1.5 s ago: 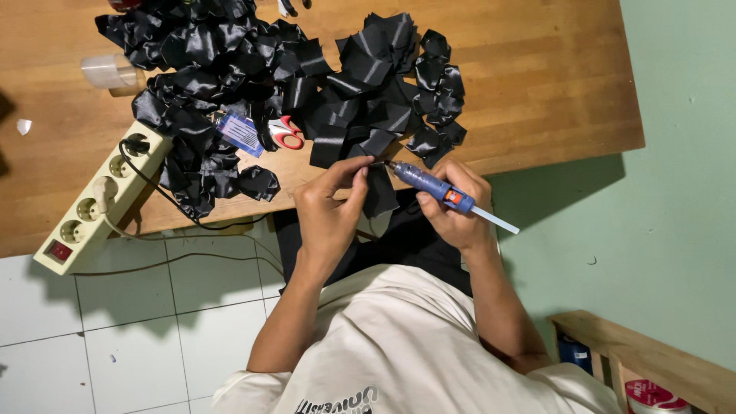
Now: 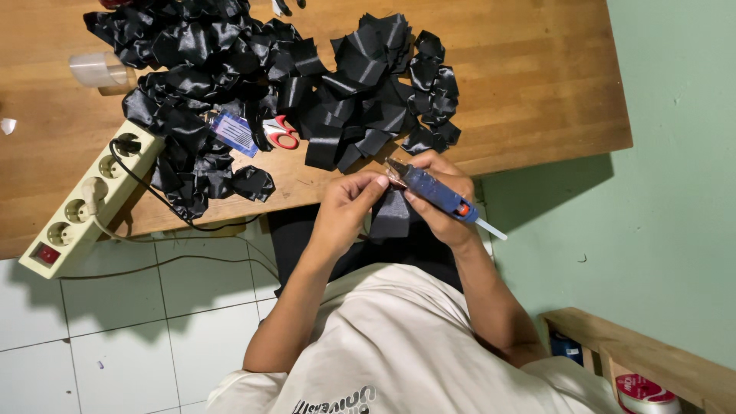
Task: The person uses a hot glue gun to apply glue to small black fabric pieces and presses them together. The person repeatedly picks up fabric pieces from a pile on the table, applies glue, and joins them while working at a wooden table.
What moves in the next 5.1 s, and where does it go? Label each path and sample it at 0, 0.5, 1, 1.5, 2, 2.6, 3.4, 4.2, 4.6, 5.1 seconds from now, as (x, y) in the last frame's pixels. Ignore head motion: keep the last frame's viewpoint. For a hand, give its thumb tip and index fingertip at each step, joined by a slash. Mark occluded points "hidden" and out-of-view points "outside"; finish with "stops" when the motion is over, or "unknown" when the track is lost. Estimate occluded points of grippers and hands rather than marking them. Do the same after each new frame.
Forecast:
blue hot glue gun: (437, 192) (440, 170) (432, 164) (434, 164) (431, 166) (433, 155) (431, 183) (444, 176) (439, 169) (437, 167)
black satin fabric piece: (390, 213) (398, 203) (394, 200) (387, 181) (389, 184) (380, 172) (350, 145) (378, 154) (380, 162) (386, 172)
left hand: (385, 172)/(396, 189) (398, 176)/(408, 174) (391, 180)/(391, 183) (371, 165)/(366, 172) (381, 164)/(379, 164) (388, 181)/(385, 173) (350, 156)/(353, 166) (382, 170)/(381, 169) (392, 178)/(392, 177) (407, 187)/(403, 177)
right hand: (403, 188)/(400, 191) (400, 182)/(404, 169) (398, 180)/(402, 171) (392, 182)/(399, 160) (398, 185)/(404, 162) (400, 173)/(405, 151) (420, 186)/(429, 193) (399, 176)/(406, 168) (400, 176)/(410, 165) (405, 174)/(412, 165)

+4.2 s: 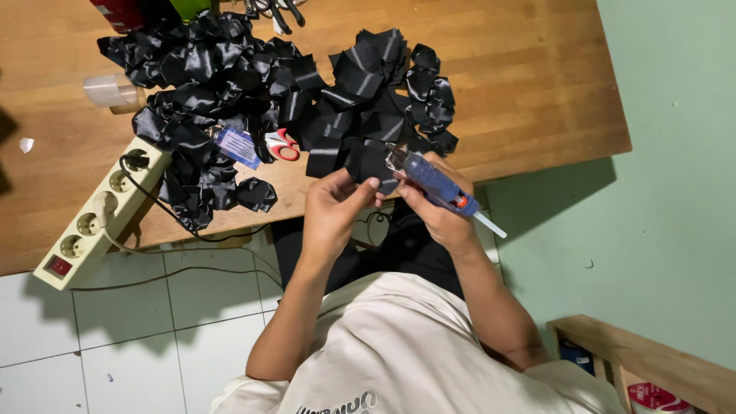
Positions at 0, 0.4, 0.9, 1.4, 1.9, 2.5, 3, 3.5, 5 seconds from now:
blue hot glue gun: (437, 184) (434, 178) (432, 176) (433, 163) (437, 185) (423, 185) (434, 192) (434, 178) (437, 155)
black satin fabric piece: (374, 164) (376, 173) (382, 181) (385, 178) (365, 165) (363, 162) (377, 166) (384, 171) (385, 180)
left hand: (378, 180)/(378, 178) (388, 187)/(388, 186) (402, 195)/(397, 186) (397, 198)/(391, 193) (356, 177)/(353, 171) (346, 178)/(356, 168) (371, 182)/(372, 176) (389, 187)/(394, 179) (396, 191)/(392, 192)
right hand: (394, 185)/(401, 177) (396, 185)/(405, 174) (402, 184)/(408, 174) (403, 177)/(408, 170) (427, 190)/(413, 185) (405, 187)/(417, 190) (391, 189)/(395, 182) (397, 175)/(406, 177) (403, 167)/(406, 162)

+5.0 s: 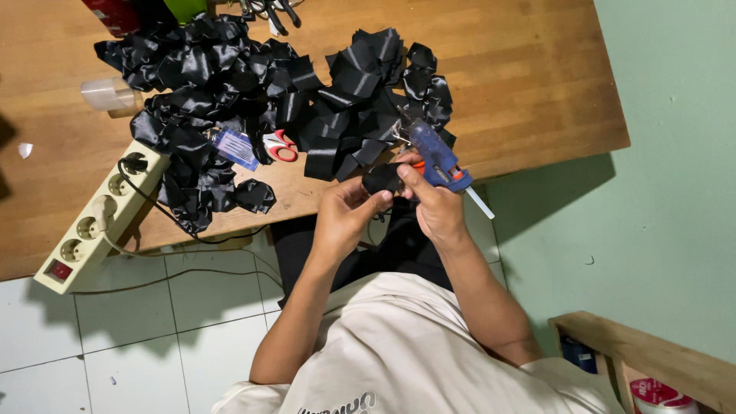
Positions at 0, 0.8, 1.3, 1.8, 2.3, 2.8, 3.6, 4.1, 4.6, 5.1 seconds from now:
blue hot glue gun: (435, 154) (451, 149) (489, 130) (474, 141) (400, 152) (407, 170) (418, 158) (422, 178) (423, 180) (420, 160)
black satin fabric piece: (383, 179) (401, 155) hidden hidden hidden hidden hidden hidden hidden hidden
black satin fabric piece: hidden hidden hidden (365, 132) (353, 163) (336, 164) (365, 179) (370, 194) (369, 193) (378, 197)
left hand: (394, 191)/(390, 192) (370, 173)/(368, 148) (356, 156)/(358, 154) (373, 132)/(371, 129) (357, 166)/(349, 161) (339, 162)/(338, 152) (375, 178)/(373, 169) (362, 169)/(380, 180) (384, 179)/(384, 176) (375, 179)/(382, 169)
right hand: (401, 166)/(403, 161) (418, 155)/(419, 146) (466, 132)/(458, 119) (448, 142)/(447, 131) (378, 164)/(379, 166) (394, 175)/(405, 180) (387, 172)/(390, 164) (384, 178)/(381, 176) (390, 181)/(381, 176) (388, 172)/(390, 158)

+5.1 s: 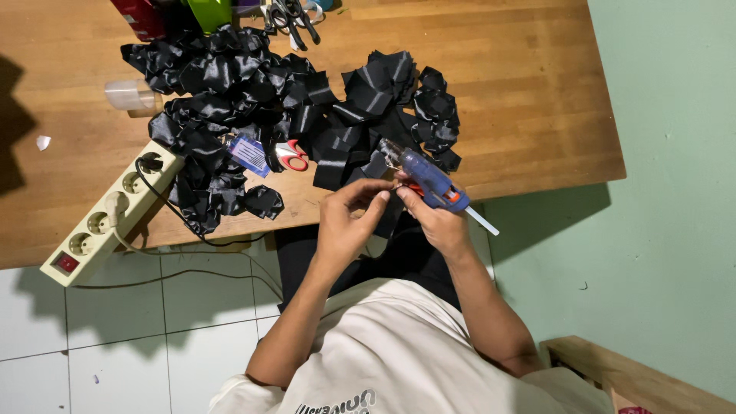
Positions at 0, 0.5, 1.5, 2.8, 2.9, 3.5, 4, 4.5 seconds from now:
blue hot glue gun: (430, 178) (430, 200) (449, 176) (427, 197) (426, 198) (430, 179) (419, 183) (431, 179)
black satin fabric piece: (388, 212) (364, 197) (375, 203) (387, 222) (386, 222) (391, 216) stops
left hand: (386, 194)/(394, 185) (352, 177)/(360, 168) (362, 182)/(367, 175) (381, 193)/(393, 201) (380, 188)/(395, 196) (387, 195)/(393, 195) (387, 196)/(388, 194) (386, 196)/(385, 197)
right hand: (399, 188)/(401, 175) (424, 210)/(418, 202) (433, 183)/(416, 176) (392, 195)/(390, 196) (394, 198)/(390, 197) (396, 194)/(400, 182) (390, 196)/(396, 185) (402, 194)/(405, 189)

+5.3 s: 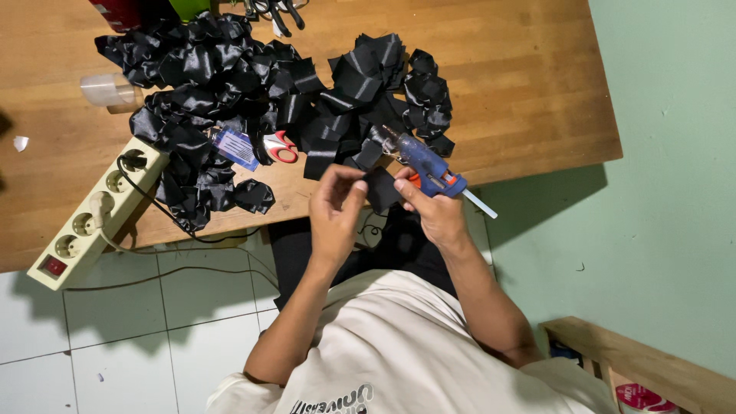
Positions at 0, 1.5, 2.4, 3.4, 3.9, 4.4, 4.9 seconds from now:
blue hot glue gun: (428, 164) (413, 199) (430, 183) (422, 167) (430, 165) (416, 194) (429, 176)
black satin fabric piece: (382, 190) (345, 160) (376, 182) (378, 184) (370, 170) (361, 162) (360, 164)
left hand: (363, 182)/(364, 178) (345, 172)/(345, 179) (380, 188)/(382, 187) (388, 192)/(386, 192) (371, 185)/(367, 183) (347, 173)/(353, 162) (347, 173)/(352, 170)
right hand: (396, 182)/(400, 174) (397, 208)/(408, 200) (391, 189)/(396, 183) (391, 185)/(395, 173) (408, 173)/(401, 172) (401, 201)/(417, 201) (412, 180)/(408, 186)

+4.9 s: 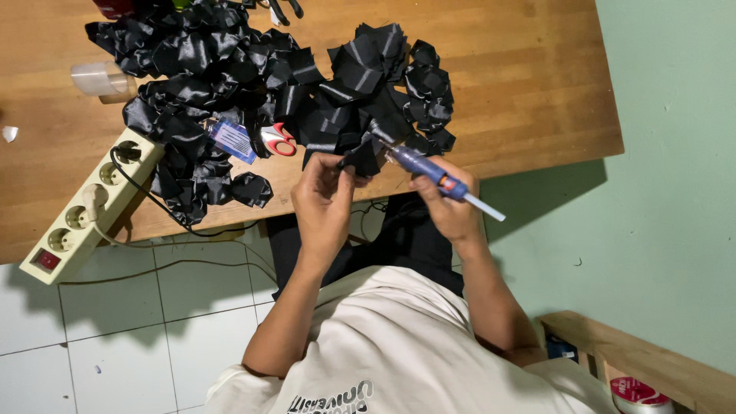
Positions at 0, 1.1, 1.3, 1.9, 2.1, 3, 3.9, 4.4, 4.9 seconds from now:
blue hot glue gun: (431, 171) (431, 171) (429, 169) (450, 162) (470, 136) (499, 120) (496, 121) stops
black satin fabric piece: (361, 159) (385, 177) (385, 174) (385, 154) (406, 119) hidden hidden hidden hidden
black satin fabric piece: (320, 149) (320, 149) (320, 149) (320, 149) (320, 149) (320, 149) (290, 146) (280, 149) (286, 174)
left hand: (348, 167)/(353, 165) (397, 192)/(390, 173) (383, 185)/(376, 173) (373, 178)/(363, 162) (352, 168)/(356, 165) (318, 170)/(328, 176) (291, 154)/(299, 161) (290, 160)/(299, 165) (304, 159)/(306, 157)
right hand: (414, 175)/(409, 181) (395, 177)/(402, 168) (396, 177)/(400, 171) (416, 169)/(414, 152) (436, 137)/(430, 120) (483, 125)/(472, 124) (481, 125)/(469, 124) (479, 128)/(468, 126) (467, 130)/(464, 128)

